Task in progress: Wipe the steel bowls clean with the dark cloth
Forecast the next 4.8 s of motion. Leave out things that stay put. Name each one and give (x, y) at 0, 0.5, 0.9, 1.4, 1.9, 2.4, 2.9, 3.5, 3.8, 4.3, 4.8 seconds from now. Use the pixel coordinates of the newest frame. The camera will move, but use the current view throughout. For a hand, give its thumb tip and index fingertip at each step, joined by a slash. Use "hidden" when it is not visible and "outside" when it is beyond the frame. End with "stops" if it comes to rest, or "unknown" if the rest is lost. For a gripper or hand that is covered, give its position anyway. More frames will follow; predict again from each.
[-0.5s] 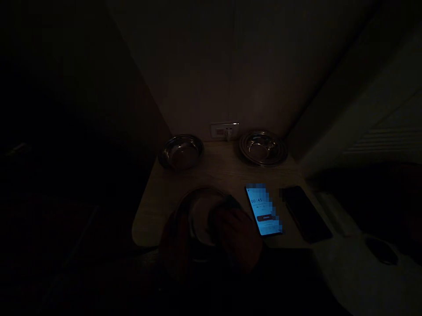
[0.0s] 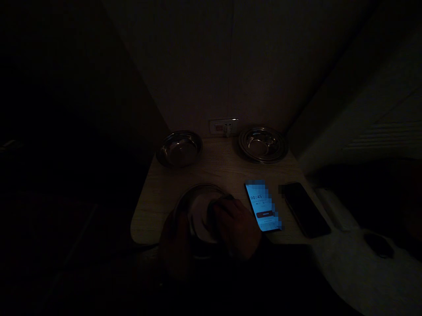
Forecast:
dark cloth: (217, 212) (211, 212) (213, 208) (210, 207) (206, 216) (204, 219) (204, 218) (207, 209) (208, 208) (221, 223) (227, 221)
right hand: (215, 219)/(208, 211) (210, 213)/(205, 207) (210, 213)/(204, 206) (207, 219)/(202, 213) (204, 222)/(199, 216) (200, 223)/(196, 217) (200, 224)/(196, 220) (203, 225)/(198, 220) (205, 227)/(200, 221) (215, 236)/(208, 229) (225, 238)/(218, 229)

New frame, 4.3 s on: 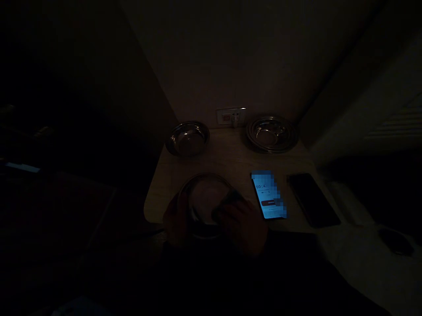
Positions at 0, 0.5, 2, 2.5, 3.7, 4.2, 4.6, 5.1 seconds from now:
dark cloth: (224, 206) (230, 205) (229, 206) (228, 201) (230, 202) (225, 196) (232, 206) (223, 193)
right hand: (218, 217)/(212, 211) (228, 220)/(222, 212) (227, 206)/(223, 200) (226, 199)/(222, 194) (229, 198)/(224, 193) (228, 198)/(225, 192) (232, 200)/(228, 194) (227, 197)/(223, 190)

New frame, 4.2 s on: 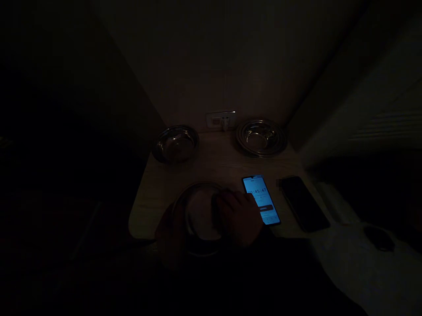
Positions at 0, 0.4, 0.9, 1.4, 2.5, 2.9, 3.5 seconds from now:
dark cloth: (218, 208) (226, 219) (216, 204) (219, 207) (221, 210) (219, 208) (227, 205)
right hand: (222, 210)/(218, 203) (225, 212)/(221, 205) (220, 208)/(215, 201) (218, 206)/(213, 200) (218, 208)/(211, 202) (217, 207)/(211, 200) (230, 200)/(224, 195)

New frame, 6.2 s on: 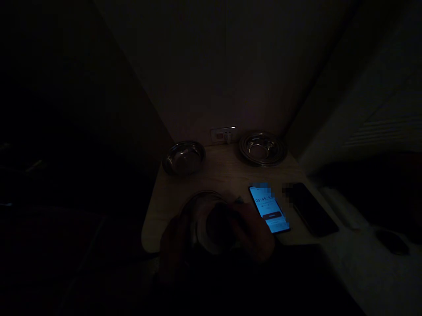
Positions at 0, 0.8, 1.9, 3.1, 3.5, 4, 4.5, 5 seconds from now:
steel bowl: (210, 225) (204, 216) (204, 220) (208, 219) (206, 222) (203, 223) (203, 226) (206, 227)
dark cloth: (223, 221) (213, 212) (214, 211) (215, 203) (218, 207) (216, 219) (218, 225) (221, 221)
left hand: (184, 215)/(188, 215) (188, 213)/(186, 214) (181, 214)/(185, 214) (188, 219)/(190, 214) (183, 220)/(187, 216) (192, 244)/(184, 226) (192, 242)/(189, 222) (190, 234)/(189, 220)
right hand: (233, 218)/(225, 207) (214, 212)/(207, 206) (221, 205)/(212, 198) (215, 222)/(202, 217) (223, 196)/(213, 192) (227, 217)/(221, 210) (229, 224)/(218, 214) (229, 215)/(226, 212)

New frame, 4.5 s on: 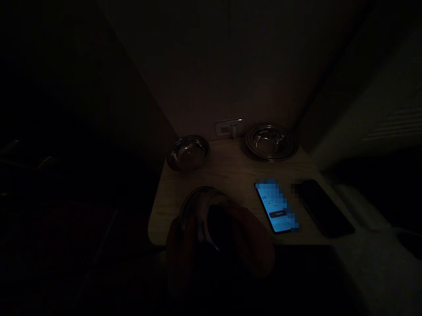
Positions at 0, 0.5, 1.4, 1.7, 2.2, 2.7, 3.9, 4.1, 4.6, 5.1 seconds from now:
steel bowl: (207, 222) (210, 223) (209, 222) (209, 218) (208, 215) (207, 214) (211, 216) (210, 217) (203, 214) (206, 214)
dark cloth: (222, 223) (225, 218) (223, 212) (221, 202) (228, 209) (221, 202) (219, 199) (219, 204) (221, 212) (212, 215)
left hand: (196, 237)/(193, 217) (194, 230)/(193, 216) (194, 215)/(193, 217) (192, 216)/(194, 216) (196, 224)/(191, 215) (198, 229)/(198, 220) (199, 224)/(196, 223) (198, 223)/(195, 219) (195, 233)/(188, 225) (190, 226)/(187, 222)
right hand: (234, 223)/(222, 211) (234, 212)/(230, 209) (222, 219)/(212, 213) (218, 220)/(208, 215) (236, 198)/(230, 194) (223, 217)/(215, 211) (214, 213)/(205, 210) (215, 211)/(207, 209) (235, 208)/(227, 201) (210, 239)/(200, 234)

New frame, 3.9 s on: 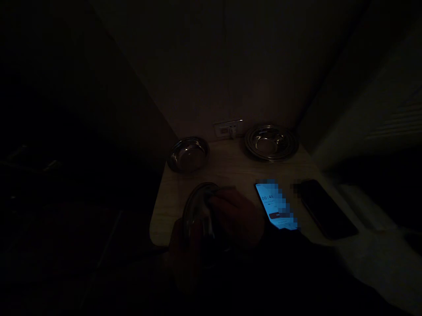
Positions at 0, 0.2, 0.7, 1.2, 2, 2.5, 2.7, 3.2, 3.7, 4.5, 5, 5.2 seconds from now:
steel bowl: (209, 220) (208, 221) (201, 218) (205, 219) (205, 219) (204, 219) (204, 217) (213, 222) (213, 222) (204, 213) stops
dark cloth: (216, 204) (215, 209) (219, 216) (209, 220) (208, 216) (224, 203) (223, 208) (215, 219) (217, 204) (220, 210) (211, 202) (210, 213)
left hand: (196, 229)/(194, 227) (196, 227)/(193, 223) (194, 237)/(186, 229) (188, 230)/(186, 226) (184, 222)/(188, 222) (186, 229)/(183, 222) (193, 234)/(184, 218) (186, 215)/(193, 213) (187, 214)/(190, 215) (188, 224)/(186, 218) (183, 221)/(187, 216) (183, 219)/(188, 217)
right hand: (211, 217)/(203, 215) (212, 215)/(204, 213) (233, 212)/(225, 205) (206, 244)/(197, 239) (200, 218)/(193, 218) (230, 190)/(223, 187) (234, 201)/(227, 195) (210, 233)/(205, 229) (213, 218)/(205, 212) (221, 222)/(214, 215) (203, 216)/(195, 209) (203, 216)/(195, 212)

